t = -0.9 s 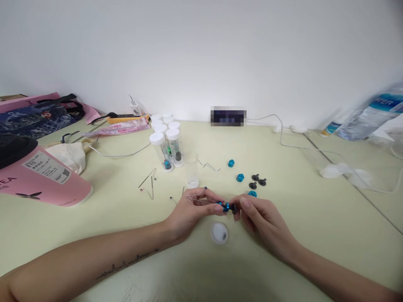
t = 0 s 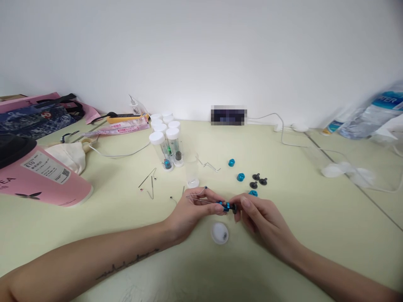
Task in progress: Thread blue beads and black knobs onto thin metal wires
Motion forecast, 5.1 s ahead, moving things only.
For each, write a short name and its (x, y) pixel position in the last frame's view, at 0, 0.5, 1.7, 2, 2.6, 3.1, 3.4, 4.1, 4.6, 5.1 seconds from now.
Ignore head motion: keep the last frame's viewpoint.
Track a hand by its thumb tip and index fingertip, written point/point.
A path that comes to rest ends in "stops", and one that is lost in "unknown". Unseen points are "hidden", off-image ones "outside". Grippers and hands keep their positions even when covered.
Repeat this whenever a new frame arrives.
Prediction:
thin metal wire with blue bead and black knob: (227, 206) (226, 206) (227, 207) (227, 203) (227, 199) stops
right hand: (240, 197)/(236, 215) (241, 198)/(236, 216) (243, 197)/(233, 210) (246, 192)/(232, 201) (245, 189)/(235, 205) (245, 188)/(234, 200) (244, 189)/(235, 205) (246, 189)/(233, 201) (247, 188)/(232, 198) (246, 189)/(232, 201)

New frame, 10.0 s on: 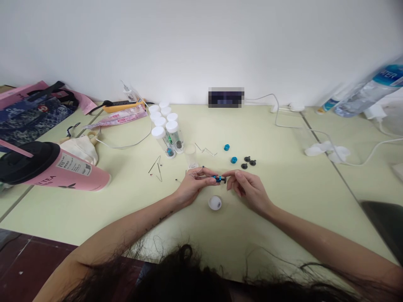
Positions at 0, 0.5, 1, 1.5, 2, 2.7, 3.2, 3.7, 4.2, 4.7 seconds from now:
right hand: (235, 172)/(223, 177) (236, 172)/(223, 178) (235, 172)/(223, 176) (235, 173)/(223, 178) (235, 172)/(223, 177) (236, 172)/(223, 178) (236, 172)/(224, 177) (236, 172)/(224, 179) (232, 175)/(224, 178) (225, 182)/(222, 184)

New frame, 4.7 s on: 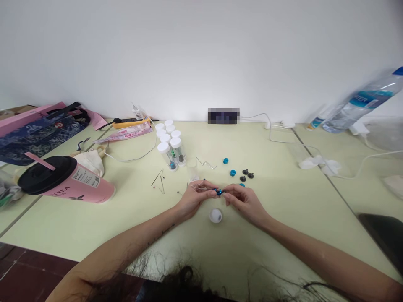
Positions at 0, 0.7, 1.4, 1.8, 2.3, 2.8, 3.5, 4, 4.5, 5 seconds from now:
left hand: (217, 194)/(216, 189) (217, 194)/(217, 190) (218, 194)/(218, 189) (218, 194)/(219, 189) (222, 197)/(221, 193) (222, 201)/(221, 196) (221, 198)/(219, 193) (219, 199)/(219, 195) stops
right hand: (224, 194)/(222, 196) (223, 194)/(222, 195) (229, 188)/(223, 190) (232, 186)/(223, 190) (232, 184)/(225, 198) (223, 202)/(226, 204) (225, 199)/(225, 192) (223, 200)/(225, 199) (226, 197)/(228, 208) (233, 190)/(227, 201)

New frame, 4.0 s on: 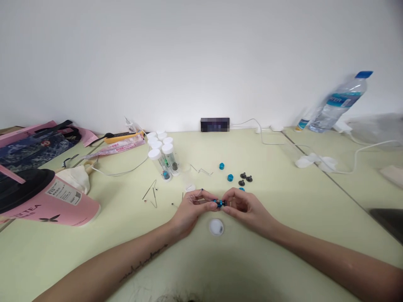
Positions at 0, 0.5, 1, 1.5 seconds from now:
right hand: (223, 207)/(225, 205) (225, 202)/(229, 215) (232, 192)/(226, 208) (222, 208)/(223, 205)

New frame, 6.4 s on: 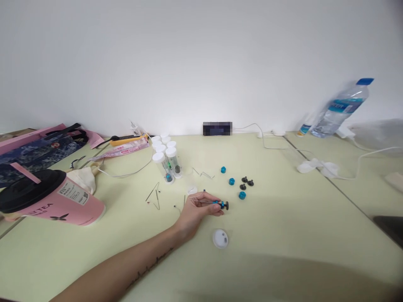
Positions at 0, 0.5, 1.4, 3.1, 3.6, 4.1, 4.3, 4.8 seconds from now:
thin metal wire with blue bead and black knob: (222, 205) (222, 204) (221, 204) (222, 196) (223, 196) (226, 193) (230, 192) (224, 198)

